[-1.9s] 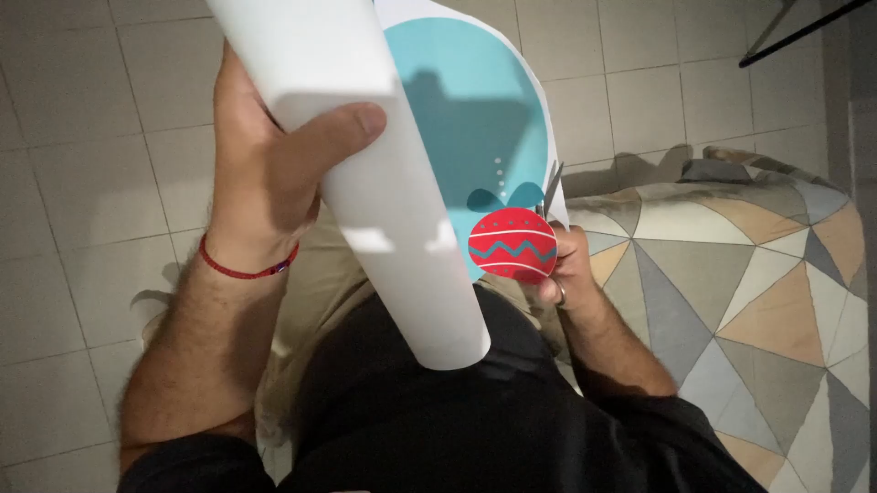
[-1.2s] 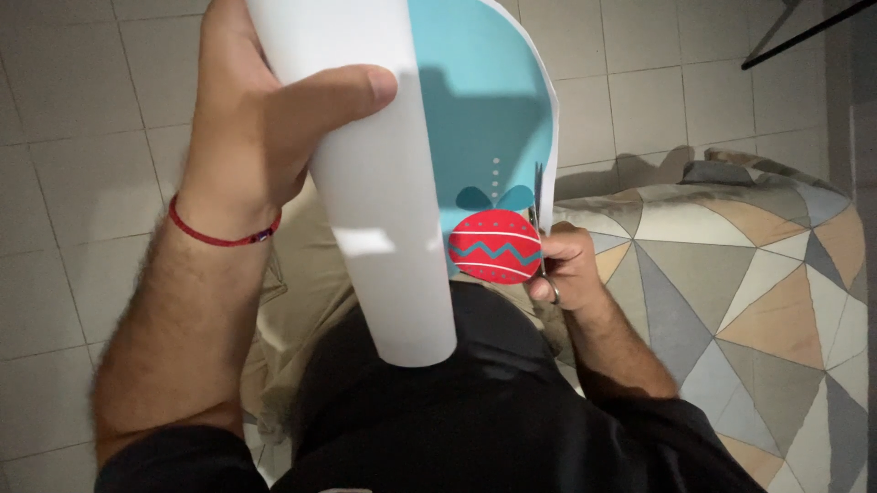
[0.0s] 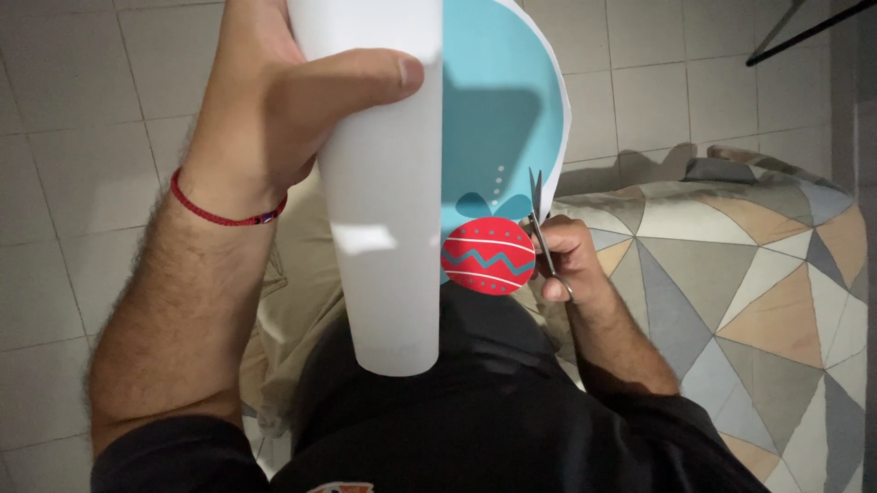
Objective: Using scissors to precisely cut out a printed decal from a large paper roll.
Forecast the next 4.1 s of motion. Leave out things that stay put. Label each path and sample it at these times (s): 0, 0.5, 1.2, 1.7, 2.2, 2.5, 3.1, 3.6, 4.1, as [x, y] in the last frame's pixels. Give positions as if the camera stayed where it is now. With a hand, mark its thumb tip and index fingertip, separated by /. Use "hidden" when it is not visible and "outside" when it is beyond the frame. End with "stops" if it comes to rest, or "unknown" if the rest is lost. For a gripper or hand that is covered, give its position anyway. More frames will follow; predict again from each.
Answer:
white paper roll with printed teal decal: [395, 157] [393, 158] [391, 123] [362, 89] [364, 94] [363, 92] [373, 98] [384, 99] [384, 103]
metal scissors: [537, 226] [532, 226] [526, 194] [517, 164] [513, 166] [509, 163] [512, 171] [509, 173] [520, 173]
left hand: [415, 69]/[382, 36] [412, 68]/[381, 18] [390, 73]/[370, 6] [381, 78]/[342, 14] [384, 78]/[340, 15] [384, 79]/[336, 9] [389, 83]/[340, 14] [406, 82]/[353, 4] [410, 95]/[361, 5]
right hand: [545, 292]/[508, 260] [536, 290]/[508, 265] [515, 264]/[495, 243] [502, 210]/[499, 216] [497, 221]/[486, 207] [493, 224]/[485, 203] [490, 216]/[483, 188] [488, 213]/[484, 193] [501, 214]/[496, 198]

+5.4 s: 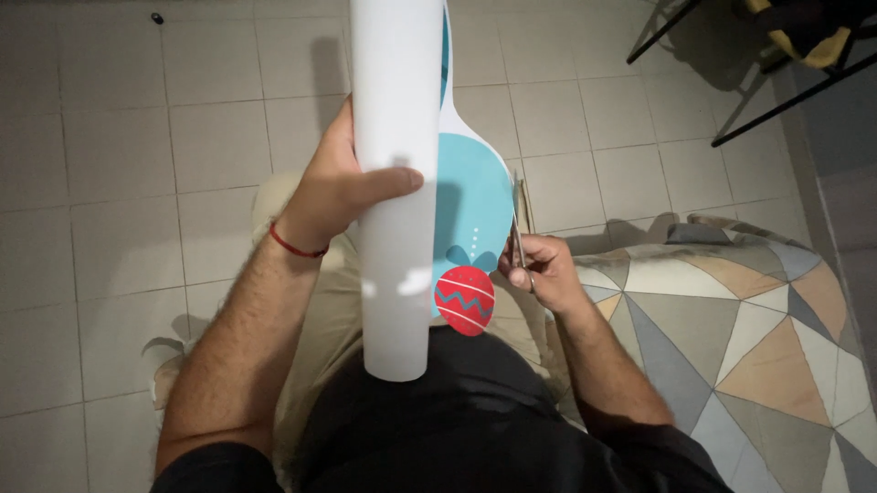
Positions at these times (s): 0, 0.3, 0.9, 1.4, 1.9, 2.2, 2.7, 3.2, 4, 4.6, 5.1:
white paper roll with printed teal decal: [407, 175] [403, 174] [412, 179] [410, 176] [419, 175] [415, 171] [411, 171] [416, 172] [422, 170] [417, 158] [409, 153]
left hand: [419, 177]/[401, 98] [416, 174]/[400, 98] [420, 190]/[415, 104] [419, 187]/[417, 92] [444, 191]/[404, 74] [435, 182]/[416, 89] [428, 183]/[418, 96] [428, 191]/[432, 99] [432, 200]/[440, 108] [430, 181]/[432, 88] [407, 167]/[410, 86]

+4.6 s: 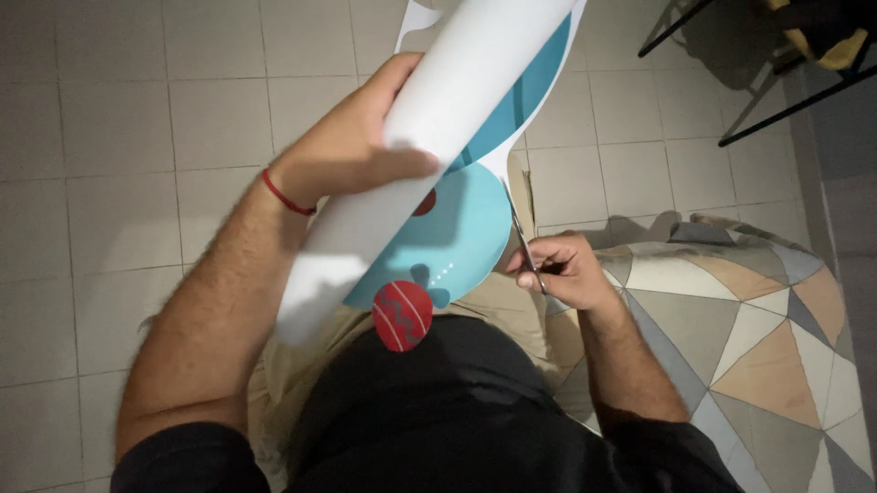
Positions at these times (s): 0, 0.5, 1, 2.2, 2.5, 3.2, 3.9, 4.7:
white paper roll with printed teal decal: [428, 141] [419, 136] [430, 141] [428, 145] [433, 145] [446, 148] [456, 147] [464, 153]
left hand: [441, 166]/[445, 69] [417, 150]/[422, 66] [417, 160]/[438, 93] [420, 164]/[439, 103] [418, 166]/[446, 102] [429, 174]/[453, 115] [437, 176]/[466, 118] [443, 185]/[468, 131]
right hand: [518, 280]/[510, 269] [515, 278]/[510, 268] [529, 278]/[508, 269] [527, 278]/[510, 269] [527, 281]/[519, 275] [530, 279]/[521, 270] stops

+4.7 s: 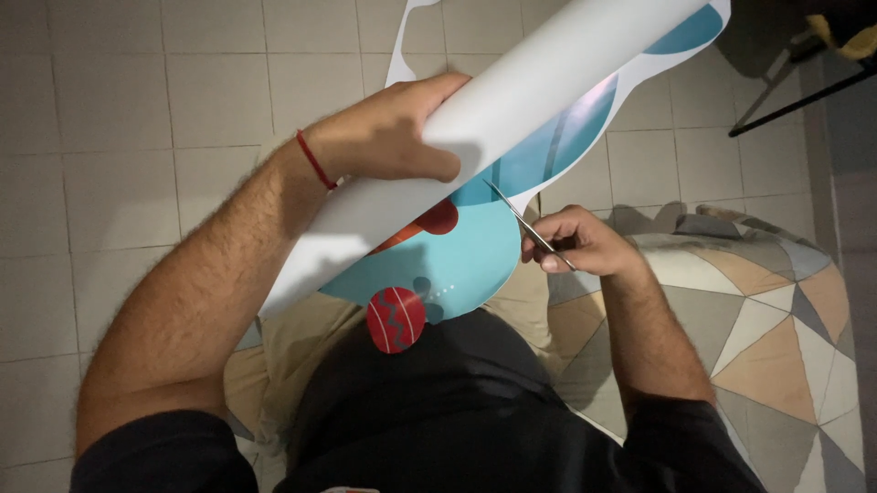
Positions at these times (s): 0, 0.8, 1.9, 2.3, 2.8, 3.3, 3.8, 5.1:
white paper roll with printed teal decal: [473, 137] [473, 137] [463, 123] [465, 111] [463, 128] [465, 127] [467, 129] [478, 100]
metal scissors: [529, 229] [530, 229] [544, 152] [551, 135] [561, 113] [563, 137] [574, 137] [595, 227]
left hand: [451, 170]/[478, 114] [451, 166]/[476, 119] [457, 153]/[464, 75] [465, 131]/[456, 65] [473, 157]/[450, 84] [475, 167]/[453, 86] [480, 174]/[464, 95] [444, 144]/[497, 45]
right hand: [542, 267]/[523, 255] [538, 269]/[523, 258] [510, 244]/[496, 219] [542, 177]/[517, 177] [555, 177]/[530, 185] [543, 185]/[523, 176] [559, 211]/[532, 175] [622, 275]/[574, 242]

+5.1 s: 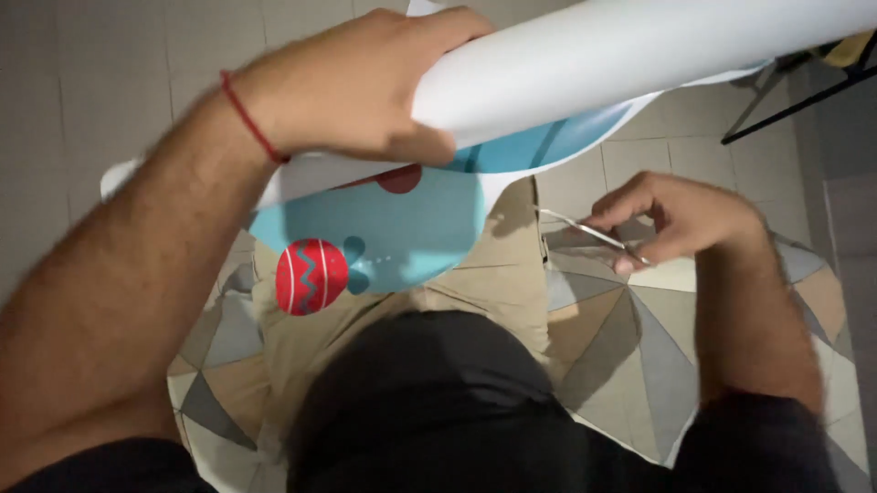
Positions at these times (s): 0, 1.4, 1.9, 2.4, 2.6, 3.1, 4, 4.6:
white paper roll with printed teal decal: [473, 110] [451, 158] [448, 160] [445, 160] [445, 159] [446, 158] [448, 166] [453, 173]
metal scissors: [589, 230] [540, 229] [528, 228] [528, 227] [526, 226] [527, 228] [514, 235] [507, 239]
left hand: [441, 152]/[489, 58] [422, 183]/[450, 152] [413, 182]/[447, 152] [413, 182]/[451, 149] [416, 183]/[451, 150] [418, 184]/[451, 153] [418, 186]/[450, 163] [420, 190]/[449, 164]
right hand: [617, 276]/[569, 245] [577, 253]/[536, 238] [563, 257]/[528, 246] [559, 261]/[525, 244] [555, 259]/[522, 242] [563, 260]/[528, 241] [553, 263]/[517, 243] [544, 263]/[506, 246]

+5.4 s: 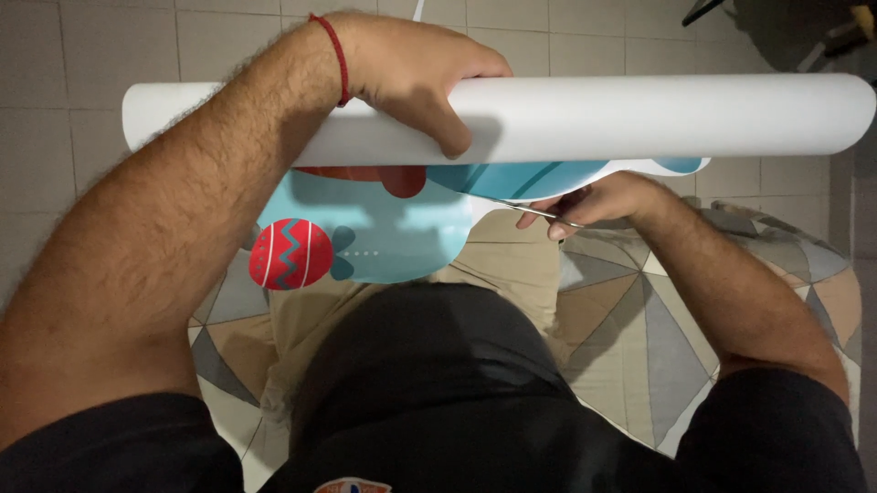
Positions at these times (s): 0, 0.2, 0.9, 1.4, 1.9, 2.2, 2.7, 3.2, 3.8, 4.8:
white paper roll with printed teal decal: [488, 130] [486, 129] [488, 129] [489, 131] [487, 132] [487, 130] [449, 66] [485, 76] [484, 87] [400, 210]
metal scissors: [523, 208] [521, 208] [519, 207] [517, 208] [515, 211] [511, 216] [544, 136] [562, 151] [616, 74] [495, 185]
left hand: [454, 144]/[480, 122] [453, 143]/[481, 122] [454, 145]/[479, 120] [455, 147]/[481, 121] [453, 149]/[481, 121] [449, 146]/[480, 120] [448, 101]/outside [496, 128]/[451, 8] [491, 102]/[467, 19] [419, 273]/[403, 276]
right hand: [557, 237]/[520, 212] [554, 237]/[515, 210] [546, 233]/[506, 206] [541, 235]/[507, 221] [540, 237]/[507, 216] [541, 247]/[492, 208] [524, 225]/[513, 195] [521, 190]/[516, 177] [551, 161]/[522, 154] [507, 210]/[504, 180]

